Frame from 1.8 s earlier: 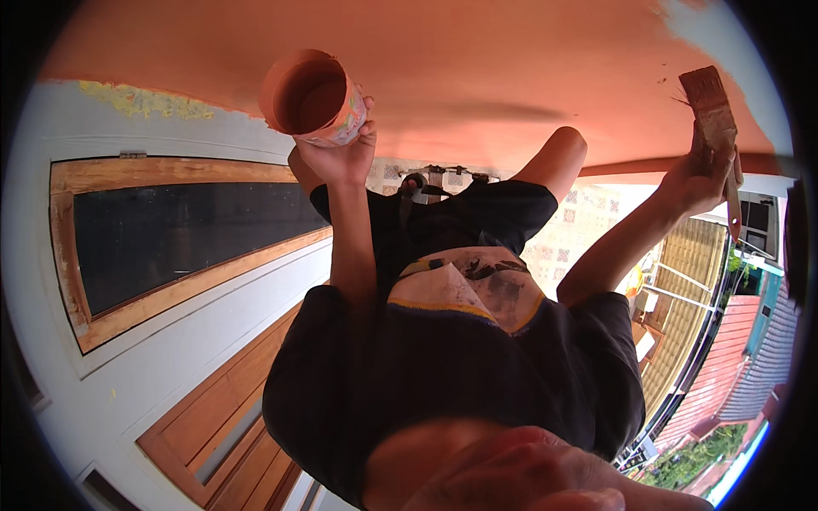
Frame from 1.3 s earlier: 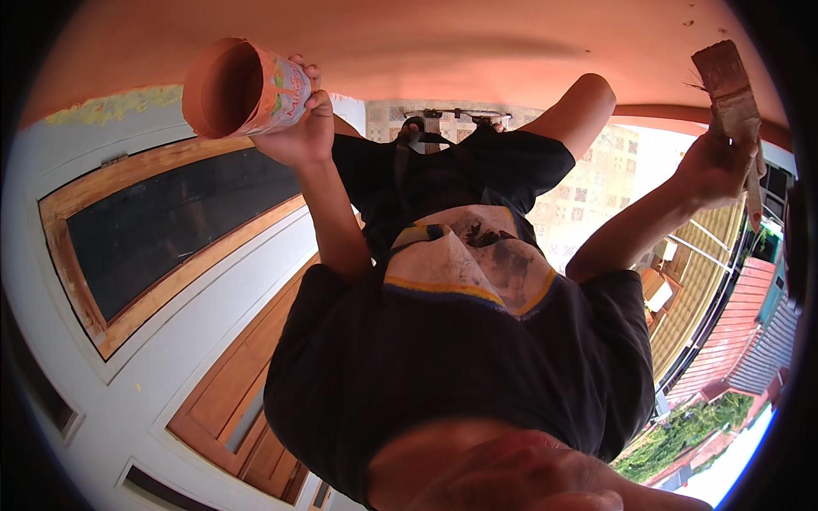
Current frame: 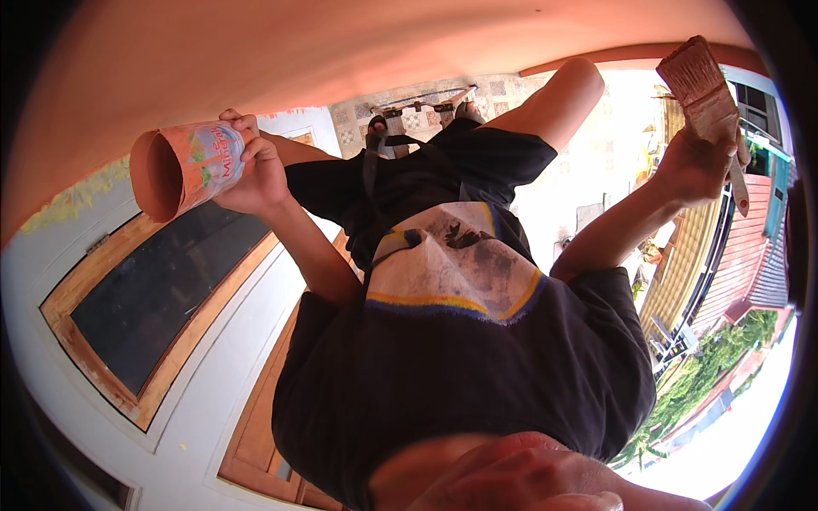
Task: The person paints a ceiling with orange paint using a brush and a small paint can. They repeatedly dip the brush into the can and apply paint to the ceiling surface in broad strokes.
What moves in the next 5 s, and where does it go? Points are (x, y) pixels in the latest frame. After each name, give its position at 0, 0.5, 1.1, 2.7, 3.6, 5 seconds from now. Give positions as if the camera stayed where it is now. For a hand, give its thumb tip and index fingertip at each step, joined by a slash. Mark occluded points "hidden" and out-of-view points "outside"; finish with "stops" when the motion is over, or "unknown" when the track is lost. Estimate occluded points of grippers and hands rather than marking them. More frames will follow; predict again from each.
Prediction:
small can of orange paint: (187, 167) (214, 149) (224, 133) (224, 116) (213, 133) (218, 111)
wide paintbrush with orange-tipped handle: (714, 112) (649, 38) outside outside outside outside
left hand: (192, 180)/(206, 121) (205, 163)/(216, 115) (209, 154)/(227, 107) (211, 135)/(231, 84) (201, 161)/(220, 101) (206, 132)/(219, 81)
right hand: (732, 148)/(737, 136) (686, 61)/(673, 47) (636, 9)/outside outside unknown

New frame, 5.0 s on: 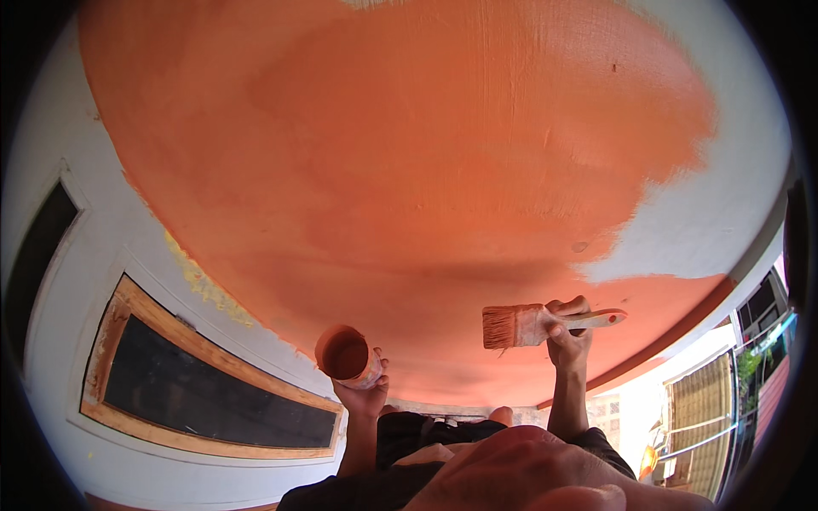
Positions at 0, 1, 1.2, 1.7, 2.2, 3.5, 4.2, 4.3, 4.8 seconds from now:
small can of orange paint: (349, 358) (386, 337) (385, 332) (410, 338) (409, 344) (416, 328) (422, 321) (419, 323) (406, 330)
wide paintbrush with orange-tipped handle: (544, 323) (516, 290) (501, 284) (452, 305) (413, 333) (432, 331) (464, 308) (470, 304) (455, 290)
left hand: (334, 362)/(360, 344) (365, 328)/(403, 324) (364, 322)/(405, 320) (368, 315)/(413, 313) (364, 314)/(413, 313) (370, 314)/(411, 318) (365, 311)/(408, 311) stops
right hand: (556, 329)/(559, 313) (526, 299)/(541, 280) (514, 289)/(529, 274) (450, 316)/(466, 286) (408, 354)/(408, 332) (424, 331)/(409, 306) (432, 305)/(437, 284) (442, 301)/(457, 285) (460, 273)/(474, 267)

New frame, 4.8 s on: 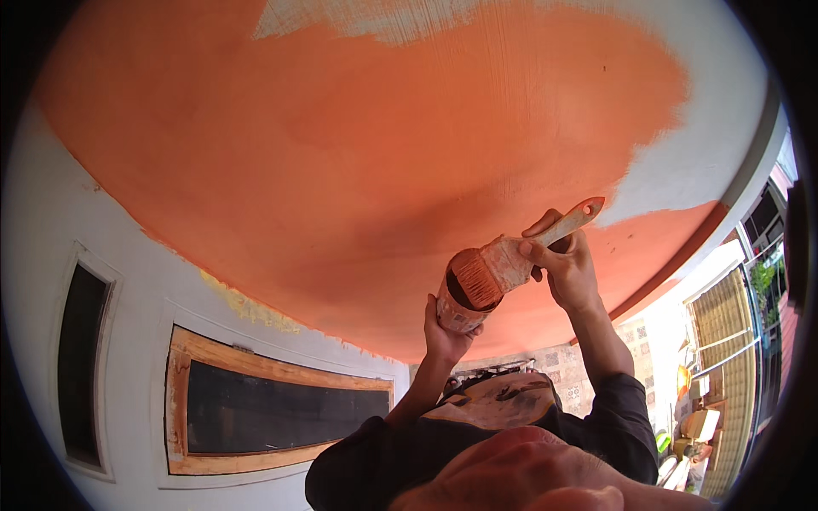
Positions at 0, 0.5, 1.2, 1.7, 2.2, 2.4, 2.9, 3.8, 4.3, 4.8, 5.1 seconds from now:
small can of orange paint: (465, 296) (431, 263) (397, 285) (397, 285) (392, 284) (388, 285) (396, 287) (406, 285) (414, 285) (418, 281) (424, 282)
wide paintbrush with orange-tipped handle: (519, 255) (599, 116) outside (327, 58) outside outside outside (685, 60) (348, 69) (367, 69) outside
left hand: (424, 293)/(461, 281) (404, 274)/(448, 259) (372, 298)/(410, 279) (373, 297)/(411, 282) (366, 298)/(402, 283) (363, 298)/(399, 283) (370, 298)/(406, 283) (382, 296)/(418, 282) (386, 295)/(427, 282) (394, 290)/(432, 276) (401, 289)/(443, 278)
right hand: (522, 242)/(529, 235) (628, 126)/(612, 109) outside (340, 35)/(318, 20) outside outside outside (674, 31)/(681, 42) (337, 81)/(336, 75) (393, 74)/(362, 52) (405, 10)/(413, 7)

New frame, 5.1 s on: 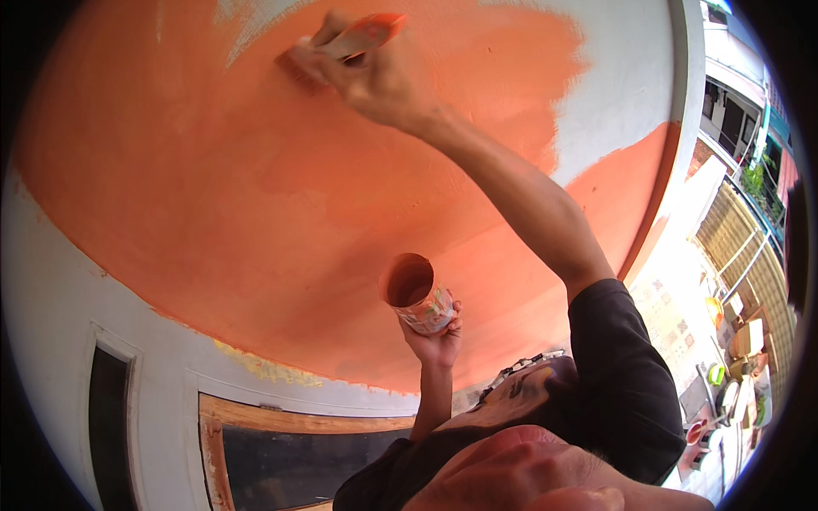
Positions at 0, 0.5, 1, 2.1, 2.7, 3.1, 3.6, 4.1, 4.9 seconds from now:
small can of orange paint: (418, 294) (425, 280) (439, 273) (434, 276) (439, 291) (430, 296) (433, 298) (418, 296) (433, 291)
wide paintbrush with orange-tipped handle: (339, 49) (461, 31) hidden (338, 76) outside (298, 38) outside outside hidden
left hand: (399, 307)/(434, 285) (408, 293)/(446, 274) (422, 284)/(460, 267) (418, 287)/(454, 269) (414, 305)/(443, 284) (405, 309)/(435, 287) (403, 315)/(434, 294) (398, 307)/(431, 288) (416, 299)/(449, 282)
right hand: (321, 63)/(326, 59) (465, 29)/(454, 3) (631, 2)/(631, 12) (355, 60)/(350, 60) outside (276, 46)/(287, 42) outside outside (577, 42)/(577, 49)

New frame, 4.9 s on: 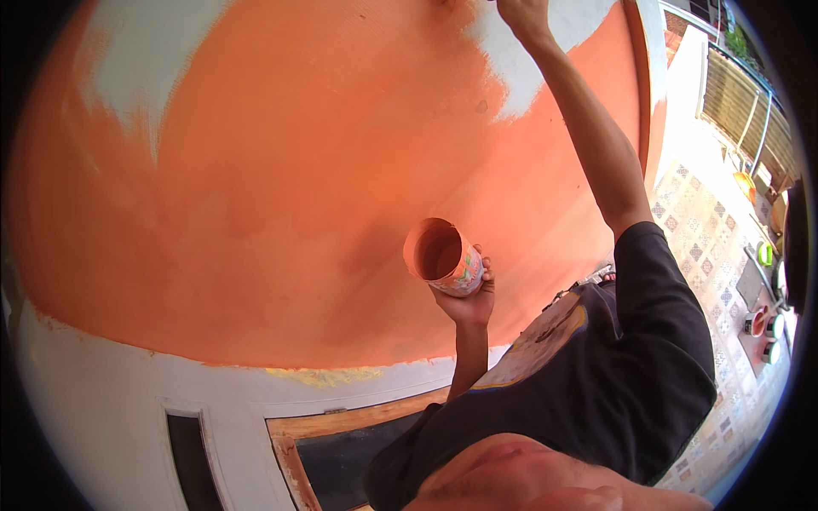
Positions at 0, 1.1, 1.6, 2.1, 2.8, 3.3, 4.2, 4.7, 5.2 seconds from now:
small can of orange paint: (444, 257) (452, 280) (484, 270) (478, 284) (510, 259) (520, 250) (514, 258) (513, 249) (516, 229)
wide paintbrush with orange-tipped handle: hidden outside (597, 216) (543, 196) (551, 173) (525, 218) (513, 239) (509, 229) (511, 196)
left hand: (429, 271)/(457, 243) (436, 294)/(459, 266) (454, 283)/(485, 257) (451, 297)/(482, 267) (469, 265)/(502, 241) (471, 253)/(509, 228) (471, 261)/(506, 235) (469, 258)/(506, 230) (469, 249)/(501, 223)
right hand: outside outside (606, 208)/(603, 211) (554, 186)/(547, 188) (561, 159)/(553, 148) (520, 235)/(510, 230) (511, 253)/(495, 250) (509, 239)/(496, 238) (510, 211)/(493, 207)

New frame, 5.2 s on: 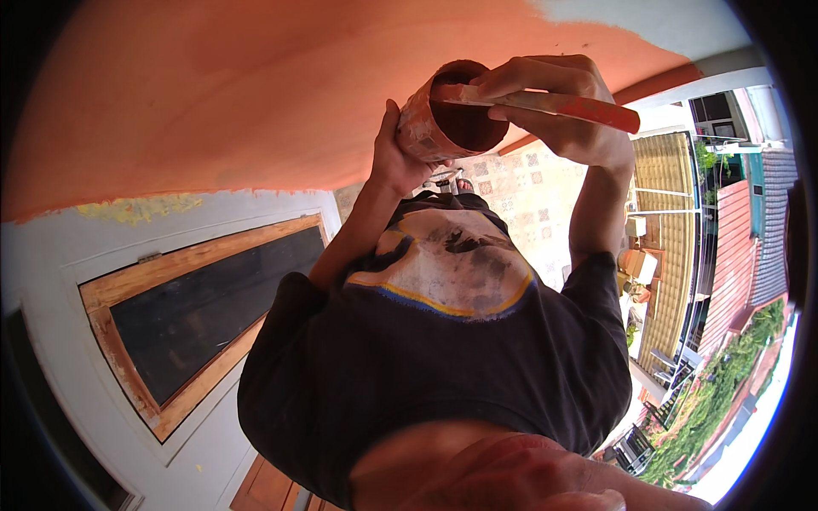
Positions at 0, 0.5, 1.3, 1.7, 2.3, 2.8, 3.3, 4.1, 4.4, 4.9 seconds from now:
small can of orange paint: (450, 112) (441, 72) (442, 69) (436, 85) (407, 51) (360, 62) (327, 79) (306, 92) (306, 98) (333, 86)
wide paintbrush with orange-tipped handle: (518, 100) (518, 90) (546, 58) (529, 52) outside hidden hidden hidden hidden hidden
left hand: (377, 100)/(436, 95) (371, 68)/(426, 57) (365, 69)/(413, 55) (369, 76)/(415, 65) (352, 54)/(415, 44) (316, 78)/(376, 56) (293, 95)/(353, 69) (274, 110)/(328, 82) (276, 118)/(325, 90) (298, 101)/(350, 76)
right hand: (499, 112)/(485, 93) (485, 72)/(486, 52) (516, 53)/(533, 36) (504, 40)/(514, 39) outside unknown

